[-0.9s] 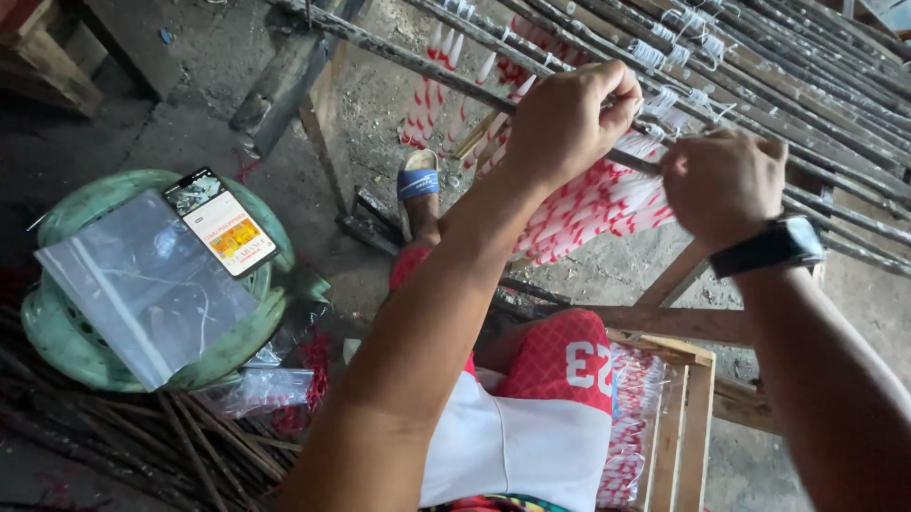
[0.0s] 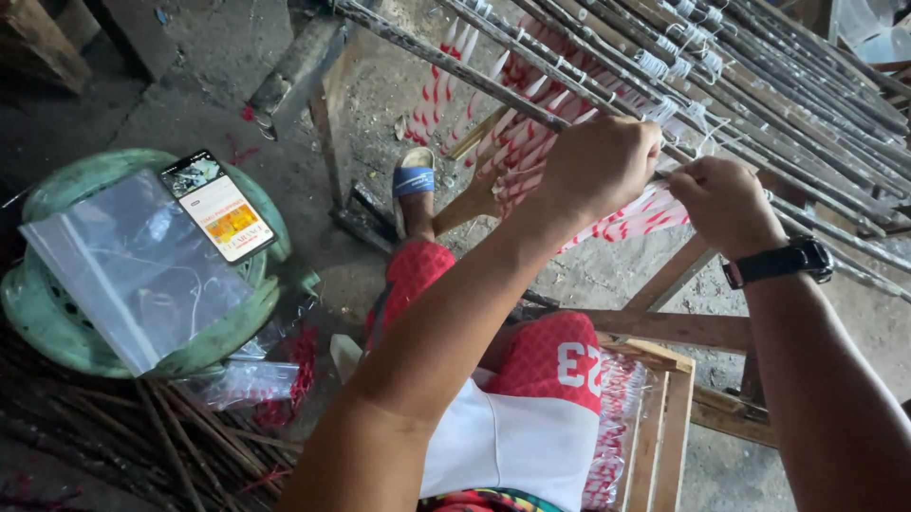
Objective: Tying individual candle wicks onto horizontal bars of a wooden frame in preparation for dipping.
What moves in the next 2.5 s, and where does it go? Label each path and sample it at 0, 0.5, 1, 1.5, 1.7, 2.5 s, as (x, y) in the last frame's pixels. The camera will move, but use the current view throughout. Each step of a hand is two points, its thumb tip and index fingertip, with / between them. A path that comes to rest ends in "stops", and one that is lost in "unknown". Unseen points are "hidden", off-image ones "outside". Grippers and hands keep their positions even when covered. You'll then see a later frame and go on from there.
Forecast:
white wick of a red-and-white candle: (672, 156) (669, 159) (673, 147) (681, 174) (687, 176) (763, 165)
left hand: (649, 150)/(638, 166) (650, 146)/(641, 158) (666, 161)/(662, 158) (624, 184)/(618, 164) (598, 181)/(593, 176) (765, 173)/(742, 170)
right hand: (672, 178)/(672, 190) (673, 179)/(674, 194) (677, 176)/(674, 192) (685, 196)/(704, 183) (703, 182)/(709, 188) (760, 192)/(758, 172)

